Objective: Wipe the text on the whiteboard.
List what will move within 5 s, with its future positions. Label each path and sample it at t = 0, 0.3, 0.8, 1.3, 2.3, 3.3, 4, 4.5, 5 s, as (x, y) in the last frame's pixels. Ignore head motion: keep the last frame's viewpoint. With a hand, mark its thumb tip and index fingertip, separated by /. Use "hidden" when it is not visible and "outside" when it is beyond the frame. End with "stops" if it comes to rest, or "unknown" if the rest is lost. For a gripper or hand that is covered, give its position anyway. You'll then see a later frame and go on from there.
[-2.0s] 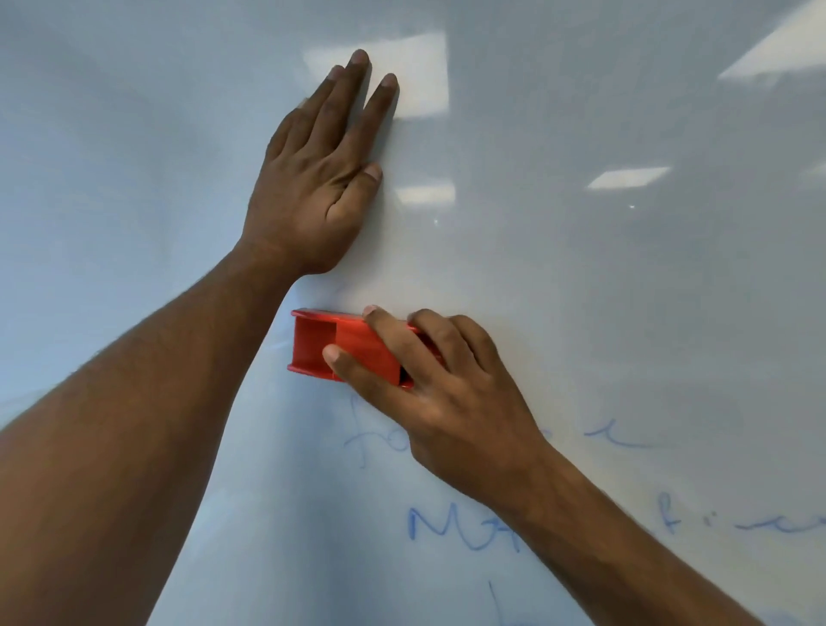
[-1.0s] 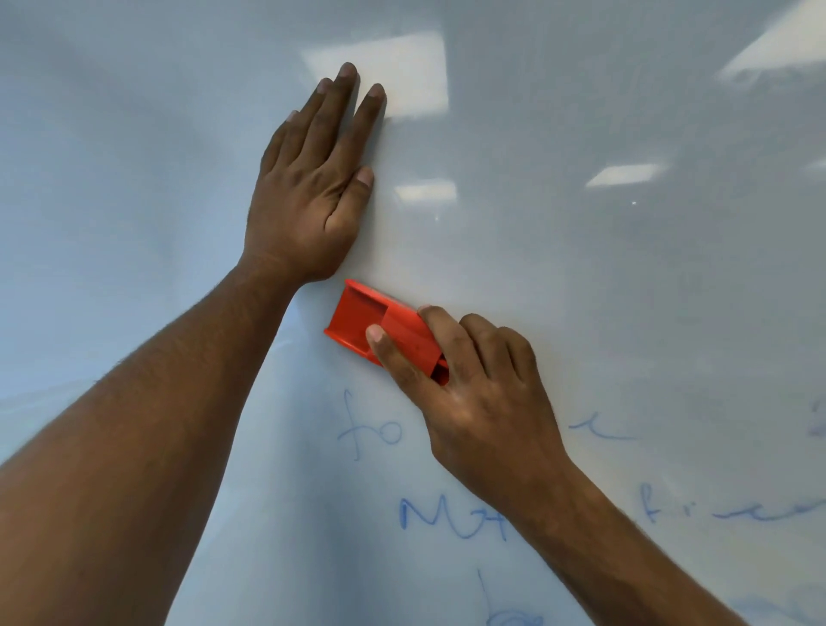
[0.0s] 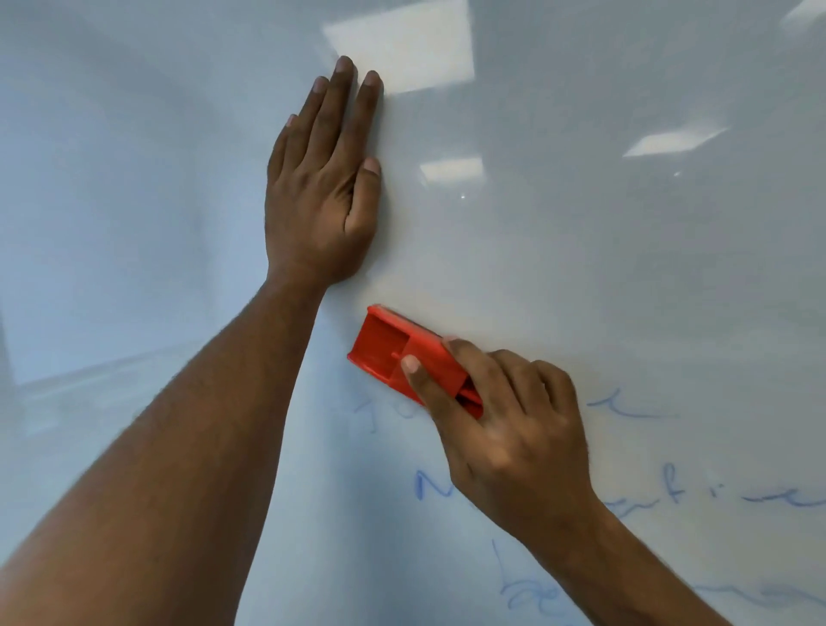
red whiteboard eraser: (421, 363) (432, 378) (418, 464) (510, 393) (564, 422) (584, 424) (664, 409) (785, 411) outside
left hand: (361, 154)/(356, 71) (364, 163)/(350, 83) (366, 204)/(331, 125) (368, 239)/(325, 168) (445, 325)/(433, 243) (459, 348)/(499, 277) (499, 347)/(521, 267) (625, 347)/(690, 262) (720, 327)/(777, 257)
right hand: (456, 388)/(422, 348) (460, 404)/(423, 370) (442, 474)/(398, 453) (517, 423)/(508, 378) (562, 437)/(575, 402) (590, 442)/(603, 427) (644, 434)/(663, 399) (748, 433)/(784, 402) outside

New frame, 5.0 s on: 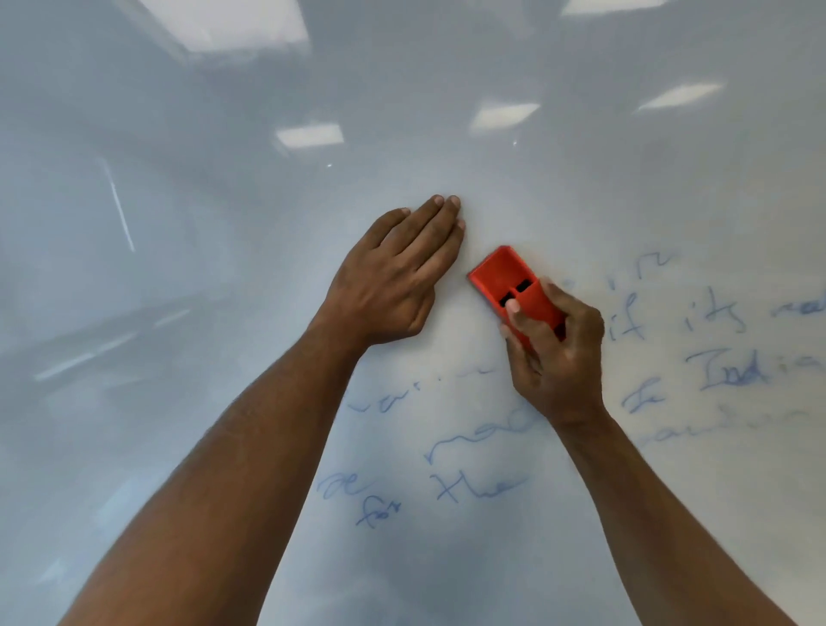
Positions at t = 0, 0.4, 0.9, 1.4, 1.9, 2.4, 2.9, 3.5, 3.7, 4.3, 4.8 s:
red whiteboard eraser: (519, 299) (577, 284) (609, 281) (603, 286) (635, 281) (675, 274) (682, 290) (735, 288) (771, 292) (818, 301) (824, 306)
left hand: (422, 265)/(448, 214) (433, 266)/(466, 211) (474, 272)/(517, 209) (489, 270)/(530, 207) (497, 272)/(538, 207) (514, 259)/(556, 204) (610, 276)/(644, 219) (640, 272)/(674, 210) (648, 270)/(684, 209) (687, 279)/(734, 224) (712, 292)/(760, 238)
right hand: (511, 317)/(520, 292) (560, 300)/(573, 281) (592, 298)/(608, 274) (587, 305)/(600, 280) (615, 295)/(634, 272) (649, 288)/(671, 269) (667, 315)/(686, 283) (721, 309)/(746, 277) (759, 304)/(789, 276) (810, 303)/outside (810, 314)/outside

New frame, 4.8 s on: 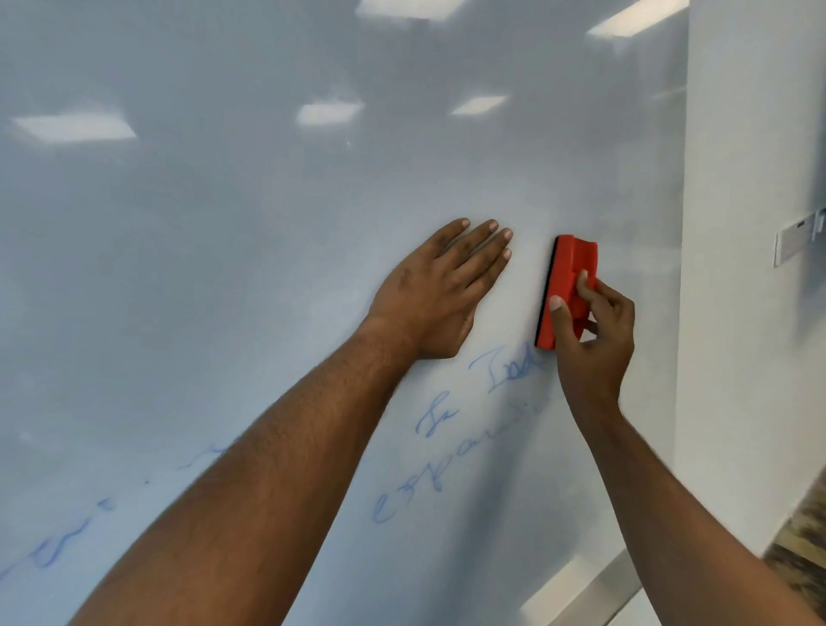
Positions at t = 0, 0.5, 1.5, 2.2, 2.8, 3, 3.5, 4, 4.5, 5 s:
red whiteboard eraser: (568, 292) (595, 315) (551, 318) (482, 330) (436, 355) (453, 354) (356, 389) (337, 410) (210, 474) (104, 531)
left hand: (476, 294)/(506, 234) (474, 294)/(506, 234) (450, 278)/(483, 233) (364, 262)/(376, 189) (343, 283)/(364, 208) (314, 294)/(344, 226) (221, 329)/(259, 262) (191, 338)/(237, 273) (142, 349)/(195, 287) outside/(16, 300)
right hand: (559, 302)/(582, 277) (597, 311)/(616, 306) (539, 330)/(561, 309) (476, 352)/(494, 325) (426, 377)/(444, 348) (437, 374)/(459, 352) (345, 417)/(363, 387) (315, 439)/(336, 408) (214, 504)/(196, 476) (105, 564)/(90, 538)

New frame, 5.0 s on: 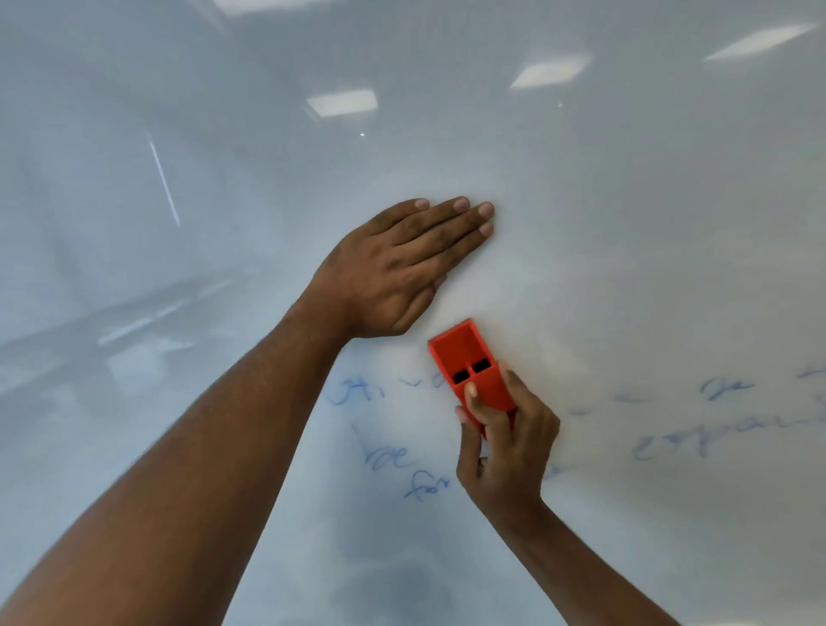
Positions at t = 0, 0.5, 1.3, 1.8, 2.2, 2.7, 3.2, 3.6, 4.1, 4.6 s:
red whiteboard eraser: (474, 378) (455, 376) (413, 359) (337, 421) (311, 399) (373, 399) (356, 433) (298, 426) (391, 437) (451, 435)
left hand: (434, 262)/(478, 213) (413, 259)/(456, 198) (374, 250)/(395, 176) (361, 247)/(380, 181) (359, 247)/(376, 184) (355, 258)/(365, 191) (355, 264)/(363, 196) (347, 266)/(362, 200) (366, 282)/(352, 214) (388, 338)/(380, 275)
right hand: (466, 401)/(473, 378) (456, 401)/(472, 368) (426, 392)/(419, 349) (366, 437)/(310, 427) (337, 418)/(299, 395) (395, 416)/(362, 394) (376, 450)/(343, 425) (315, 436)/(276, 425) (411, 455)/(378, 436) (463, 454)/(457, 423)

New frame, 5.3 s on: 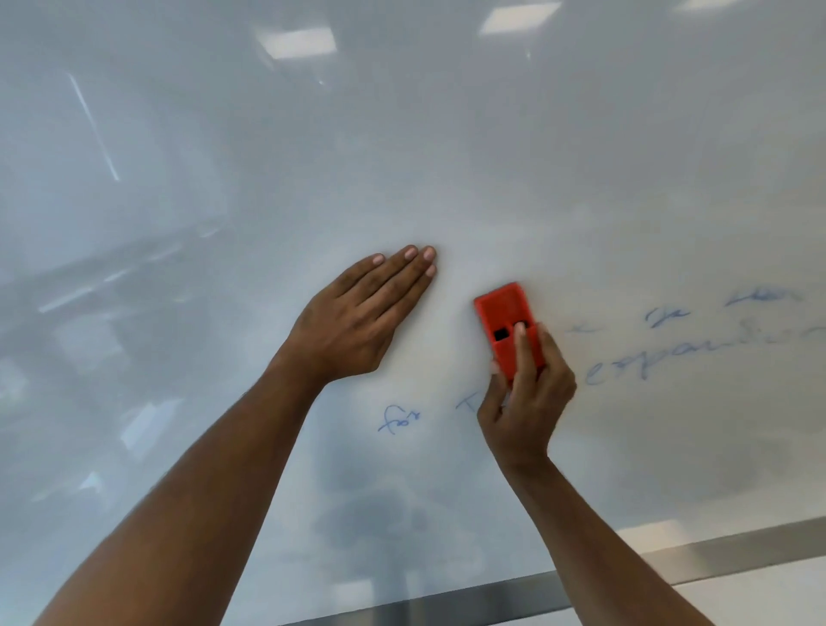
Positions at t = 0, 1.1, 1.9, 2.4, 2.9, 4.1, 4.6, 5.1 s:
red whiteboard eraser: (511, 336) (585, 339) (639, 334) (625, 319) (679, 308) (750, 306) (727, 298) (780, 285)
left hand: (384, 301)/(427, 258) (472, 307)/(511, 256) (484, 309)/(532, 257) (500, 306)/(543, 258) (508, 307)/(555, 257) (591, 291)/(640, 240) (629, 282)/(662, 226) (634, 280)/(681, 225)
right hand: (500, 360)/(526, 325) (560, 355)/(617, 330) (613, 345)/(640, 319) (613, 337)/(625, 306) (659, 318)/(683, 288) (723, 320)/(751, 288) (714, 322)/(724, 290) (762, 304)/(787, 270)

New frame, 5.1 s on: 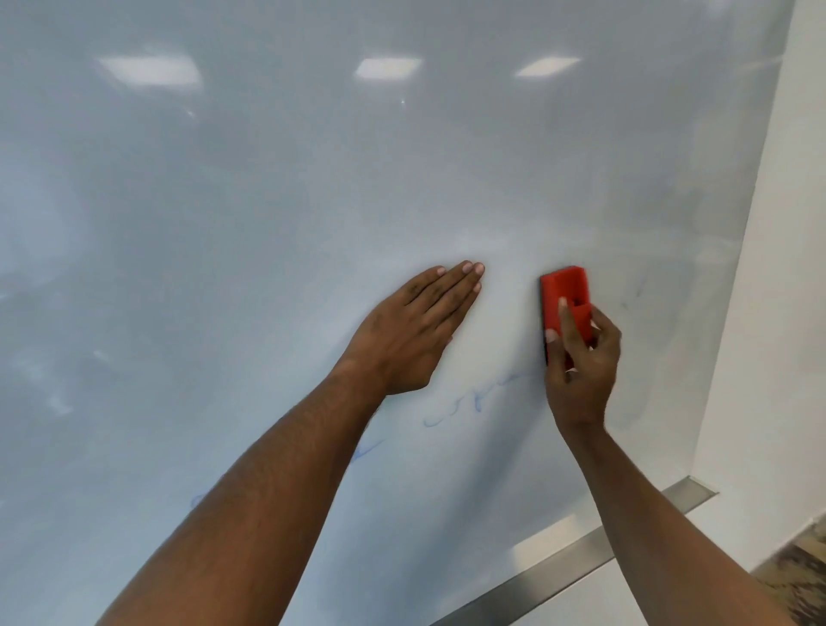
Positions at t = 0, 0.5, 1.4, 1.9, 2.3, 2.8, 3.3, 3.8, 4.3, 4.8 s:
red whiteboard eraser: (567, 314) (607, 292) (636, 296) (635, 317) (616, 343) (585, 354) (580, 375) (482, 402) (543, 397) (471, 419)
left hand: (445, 322)/(474, 268) (478, 310)/(506, 266) (513, 309)/(546, 271) (509, 312)/(540, 276) (505, 318)/(540, 284) (498, 326)/(535, 292) (473, 346)/(513, 317) (463, 357)/(504, 331) (434, 354)/(458, 306) (390, 371)/(430, 330)
right hand: (558, 331)/(569, 300) (594, 302)/(611, 275) (624, 308)/(642, 276) (626, 323)/(652, 292) (606, 358)/(624, 325) (570, 371)/(580, 337) (565, 388)/(586, 358) (477, 419)/(475, 388) (527, 407)/(553, 381) (452, 438)/(467, 406)

